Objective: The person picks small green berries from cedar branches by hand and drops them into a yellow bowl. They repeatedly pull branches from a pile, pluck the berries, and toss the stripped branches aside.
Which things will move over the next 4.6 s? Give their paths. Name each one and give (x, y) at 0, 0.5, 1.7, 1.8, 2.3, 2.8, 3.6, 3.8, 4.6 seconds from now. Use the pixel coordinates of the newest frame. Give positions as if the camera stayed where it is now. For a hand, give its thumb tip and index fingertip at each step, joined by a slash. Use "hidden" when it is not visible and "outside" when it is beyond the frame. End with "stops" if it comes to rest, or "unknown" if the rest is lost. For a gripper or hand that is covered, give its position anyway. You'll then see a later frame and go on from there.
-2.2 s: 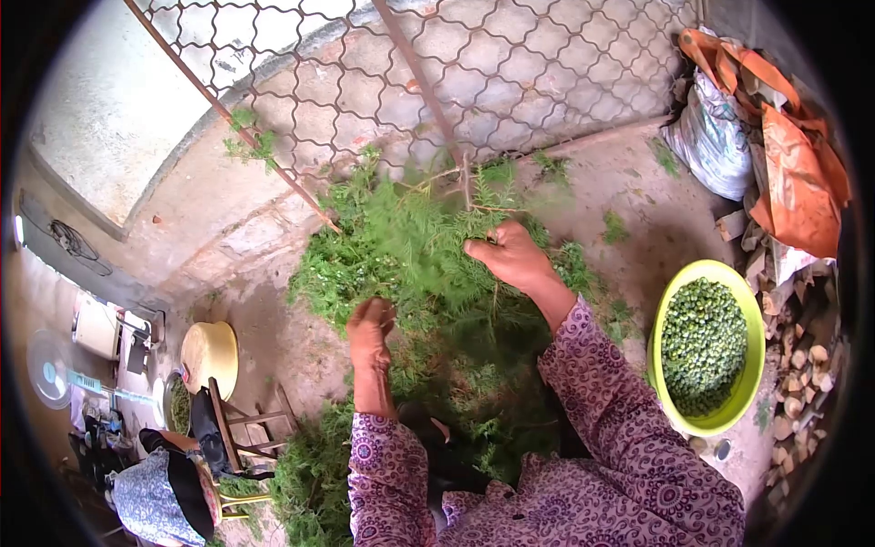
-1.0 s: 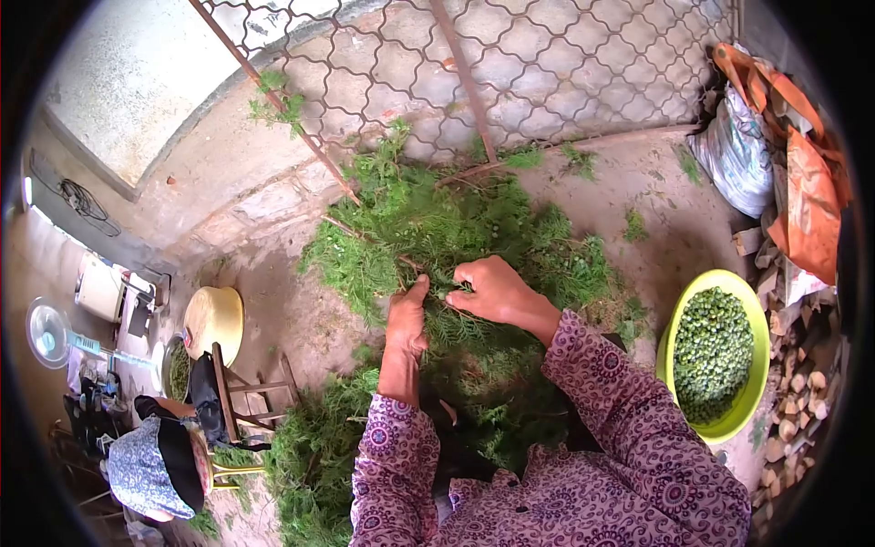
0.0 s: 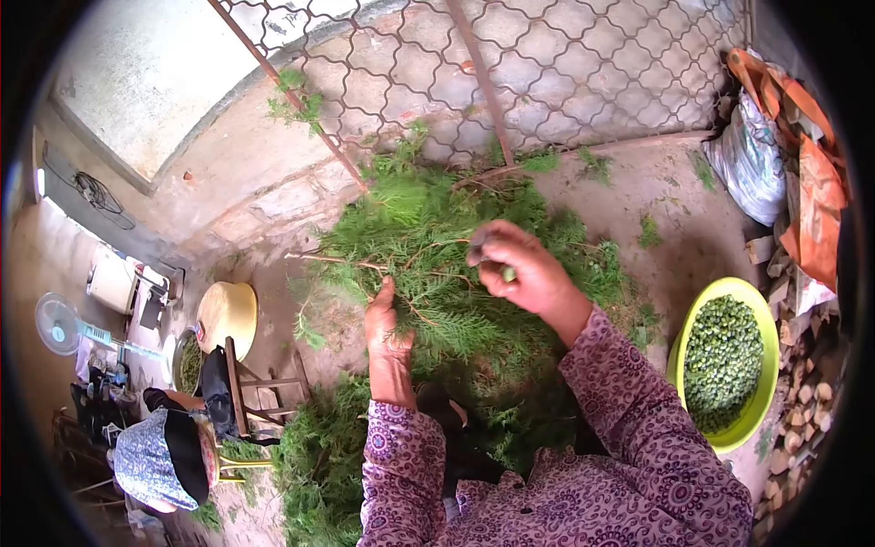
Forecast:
leafy cedar branch: (424, 284) (424, 281) (424, 284) (424, 284) (430, 284) (419, 293) (418, 297) (432, 304) (459, 331)
handful of green berries: (507, 273) hidden hidden hidden hidden hidden (484, 274) (489, 272) (476, 312)
left hand: (388, 277)/(401, 274) (368, 276)/(380, 270) (372, 277)/(384, 289) (371, 277)/(384, 286) (383, 278)/(386, 287) (371, 284)/(377, 295) (359, 283)/(370, 287) (385, 295)/(356, 293) (466, 320)/(472, 298)
right hand: (491, 242)/(485, 245) (494, 259)/(492, 265) (493, 260)/(489, 265) (488, 270)/(480, 275) (479, 286)/(484, 274) (473, 307)/(476, 280) (466, 289)/(469, 282) (469, 286)/(473, 278) (466, 324)/(466, 310)

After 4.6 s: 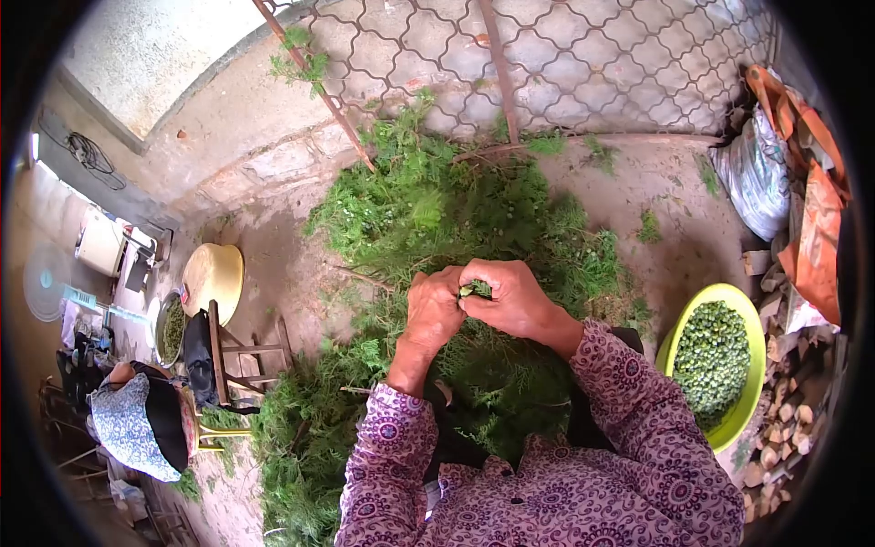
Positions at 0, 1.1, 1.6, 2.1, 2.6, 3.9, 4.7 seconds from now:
leafy cedar branch: (458, 308) (484, 309) (470, 312) (507, 316) (439, 266) (384, 289) (431, 295)
handful of green berries: (479, 289) (505, 277) (493, 290) (658, 317) hidden hidden hidden
left hand: (465, 296)/(473, 274) (475, 298)/(472, 286) (468, 304)/(472, 289) (465, 291)/(469, 287) (441, 305)/(467, 285) (418, 331)/(437, 326) (419, 292)/(425, 278)
right hand: (467, 301)/(468, 286) (494, 285)/(501, 269) (483, 306)/(487, 295) (671, 317)/(664, 300) (714, 364)/(724, 356) (418, 363)/(415, 347) (436, 402)/(430, 387)

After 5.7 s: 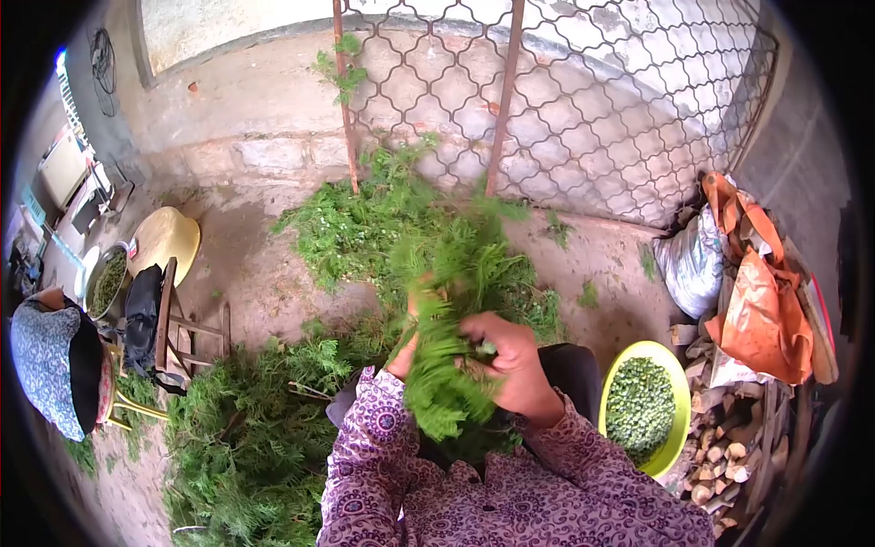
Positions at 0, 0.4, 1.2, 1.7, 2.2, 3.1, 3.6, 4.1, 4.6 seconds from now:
leafy cedar branch: (451, 308) (438, 315) (450, 291) (446, 323) (240, 431) hidden hidden hidden hidden
left hand: (427, 281)/(445, 282) (403, 262)/(434, 277) (410, 286)/(425, 285) (402, 327)/(397, 318) (253, 393)/(219, 379) outside (280, 520)/(260, 507) (376, 381)/(369, 369) (443, 358)/(439, 351)
right hand: (461, 358)/(463, 330) (481, 417)/(479, 405) (681, 356)/(680, 349) (625, 418)/(635, 411) (603, 405)/(611, 398) (595, 419)/(599, 412) (597, 413)/(602, 406) (568, 356)/(572, 348) (477, 321)/(480, 316)

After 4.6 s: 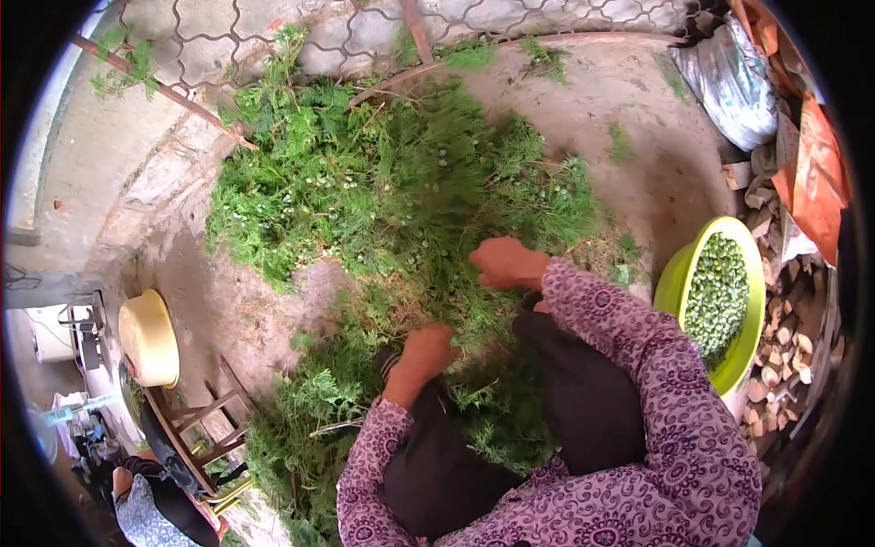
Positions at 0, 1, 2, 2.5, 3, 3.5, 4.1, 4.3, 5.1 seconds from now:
small cedar sprig: hidden (460, 260) (401, 225) (367, 248) stops
handful of green berries: hidden hidden hidden hidden (465, 310) (477, 332) (480, 319) (481, 316) (488, 314)
left hand: (456, 352)/(448, 341) (451, 329)/(441, 313) (384, 292)/(382, 287) (405, 309)/(392, 297) (469, 329)/(466, 310) (469, 354)/(470, 355) (462, 382)/(462, 364) (463, 375)/(460, 361) (490, 329)/(483, 335)
right hand: (485, 282)/(487, 267) (482, 242)/(484, 240) (468, 235)/(467, 235) (497, 290)/(490, 279) (470, 318)/(464, 313) (485, 336)/(481, 336) (479, 321)/(473, 313) (485, 322)/(479, 316) (487, 326)/(481, 320)

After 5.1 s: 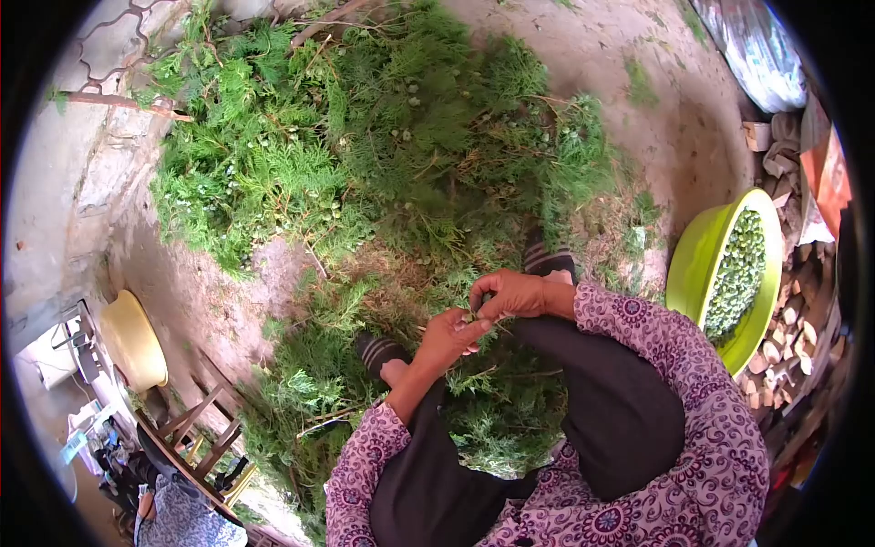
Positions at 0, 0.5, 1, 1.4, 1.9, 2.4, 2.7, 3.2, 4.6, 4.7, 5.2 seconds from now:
handful of green berries: (483, 302) hidden hidden hidden (475, 295) (485, 302) (487, 293) (491, 300) (500, 300) stops
left hand: (486, 322)/(477, 325) (473, 351)/(465, 356) (429, 271)/(426, 264) (418, 275)/(419, 265) (457, 304)/(454, 291) (429, 274)/(423, 260) (439, 284)/(436, 276) (436, 273)/(428, 267) (457, 284)/(448, 280) (453, 288)/(446, 286) (454, 290)/(452, 276)
right hand: (481, 319)/(473, 309) (490, 292)/(485, 286) (480, 306)/(484, 312) (479, 308)/(485, 316) (469, 281)/(465, 291) (471, 289)/(478, 304) (475, 280)/(476, 294) (477, 285)/(483, 300) (486, 289)/(493, 301) stops

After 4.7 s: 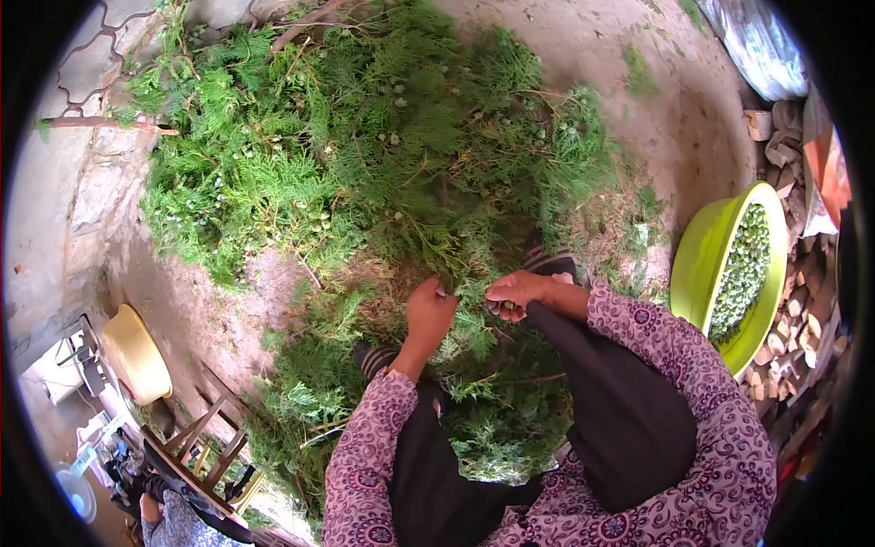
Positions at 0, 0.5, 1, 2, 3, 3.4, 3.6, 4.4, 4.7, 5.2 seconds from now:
cedar branch with berries: (410, 131) (410, 131) (410, 131) (410, 131) (410, 131) (410, 131) (410, 131) (422, 122) (427, 120) (456, 152)
handful of green berries: (502, 306) (498, 310) (498, 310) (504, 310) (510, 307) (509, 307) (509, 308) (512, 311) (512, 309) (659, 291)
left hand: (450, 296)/(442, 294) (451, 297)/(448, 283) (446, 303)/(438, 294) (448, 290)/(441, 277) (410, 332)/(413, 300) (334, 373)/(325, 365) (337, 368)/(329, 359) (458, 225)/(441, 212) (456, 226)/(443, 228) (440, 340)/(431, 348)
right hand: (486, 294)/(493, 307) (482, 299)/(488, 309) (480, 298)/(487, 312) (489, 297)/(497, 309) (494, 295)/(499, 308) (495, 295)/(500, 307) (495, 295)/(499, 306) (496, 299)/(503, 310) (497, 297)/(501, 309) (665, 273)/(655, 277)

